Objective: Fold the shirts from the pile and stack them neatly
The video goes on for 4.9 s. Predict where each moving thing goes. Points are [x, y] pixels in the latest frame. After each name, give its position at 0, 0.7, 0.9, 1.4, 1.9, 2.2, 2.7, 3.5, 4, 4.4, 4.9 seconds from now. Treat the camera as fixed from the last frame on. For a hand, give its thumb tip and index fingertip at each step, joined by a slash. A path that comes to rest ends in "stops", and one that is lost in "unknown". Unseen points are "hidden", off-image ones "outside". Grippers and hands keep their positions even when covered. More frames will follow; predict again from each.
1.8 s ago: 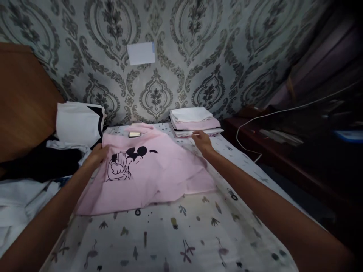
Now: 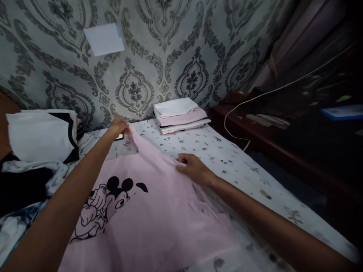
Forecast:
pink T-shirt with cartoon print: [145, 208] [145, 174] [143, 175] [144, 175] [145, 203] [141, 207] [139, 213] [140, 210] [141, 214] [140, 221] [142, 220]
left hand: [130, 124]/[128, 121] [105, 148]/[104, 146] [99, 154]/[98, 154] [106, 187]/[106, 183] unknown
right hand: [177, 168]/[181, 166] [165, 175]/[161, 166] [157, 178]/[157, 180] [164, 188]/[160, 173] outside/[200, 270] outside/[202, 261] outside outside outside outside [239, 270]/outside

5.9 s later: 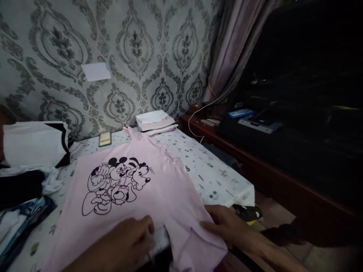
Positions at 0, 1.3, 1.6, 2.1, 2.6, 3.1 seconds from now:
pink T-shirt with cartoon print: [129, 193] [142, 181] [141, 180] [140, 179] [139, 178] [137, 185]
left hand: [153, 236]/[152, 237] [150, 135]/[152, 135] [147, 150]/[149, 145] unknown
right hand: [198, 216]/[201, 221] [171, 144]/[168, 142] [153, 147]/[149, 145] [149, 147]/[145, 148] [158, 132]/[153, 136] [155, 141]/[155, 137]

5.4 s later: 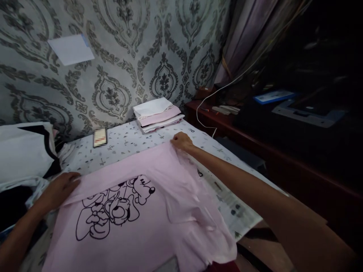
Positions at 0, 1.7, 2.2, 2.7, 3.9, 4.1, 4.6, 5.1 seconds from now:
pink T-shirt with cartoon print: [142, 206] [135, 210] [144, 206] [144, 206] [138, 210] [149, 219] [151, 221] [138, 221]
left hand: [77, 179]/[77, 176] [64, 204]/[68, 196] [85, 185]/[76, 177] [65, 182]/[66, 185] unknown
right hand: [171, 142]/[172, 144] [102, 188]/[98, 185] [158, 152]/[157, 146] [160, 149]/[161, 143] [172, 151]/[168, 150] [171, 155]/[168, 154] [165, 183]/[154, 155] [167, 166]/[176, 167]

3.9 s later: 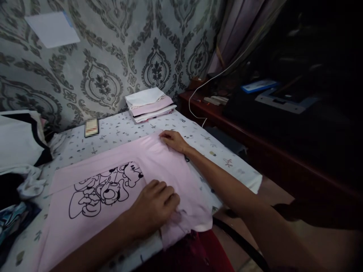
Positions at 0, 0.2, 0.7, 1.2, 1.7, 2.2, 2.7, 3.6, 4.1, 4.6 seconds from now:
pink T-shirt with cartoon print: [129, 193] [137, 198] [136, 196] [125, 197] [132, 201] [123, 194] [134, 194] [138, 189] stops
right hand: [162, 139]/[159, 139] [161, 143]/[159, 142] [151, 164]/[142, 141] [152, 148]/[161, 150] [166, 152]/[170, 150] [164, 201]/[160, 205] [160, 138]/[157, 145] [161, 146]/[155, 143] [160, 146]/[155, 145] [160, 146]/[155, 146]

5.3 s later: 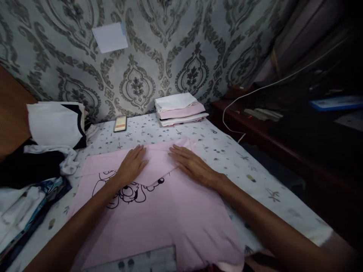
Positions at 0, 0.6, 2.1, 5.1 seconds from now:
pink T-shirt with cartoon print: [154, 193] [152, 197] [147, 195] [139, 177]
left hand: [146, 159]/[146, 150] [157, 172]/[158, 155] [148, 184]/[145, 185] unknown
right hand: [176, 164]/[168, 156] [174, 174]/[168, 158] [165, 170]/[163, 172] [219, 157]/[211, 157]

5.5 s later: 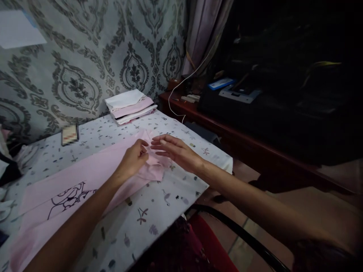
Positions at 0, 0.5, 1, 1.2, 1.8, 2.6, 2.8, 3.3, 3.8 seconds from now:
pink T-shirt with cartoon print: [105, 175] [111, 176] [110, 173] [113, 171] [116, 170] [115, 176] [113, 175] [108, 175] [106, 174]
left hand: [149, 155]/[149, 147] [120, 131]/[122, 128] [110, 116]/[109, 114] [116, 112]/[118, 111] [116, 111]/[118, 110] [128, 120]/[132, 118] [114, 131]/[118, 122] [37, 232]/[30, 239] [14, 230]/[6, 236]
right hand: [160, 142]/[155, 142] [170, 161]/[171, 163] [171, 155]/[175, 159] [172, 155]/[176, 159] [171, 155]/[174, 158] [130, 135]/[133, 123] [119, 130]/[122, 130] [123, 117]/[126, 120] [125, 139]/[126, 125]

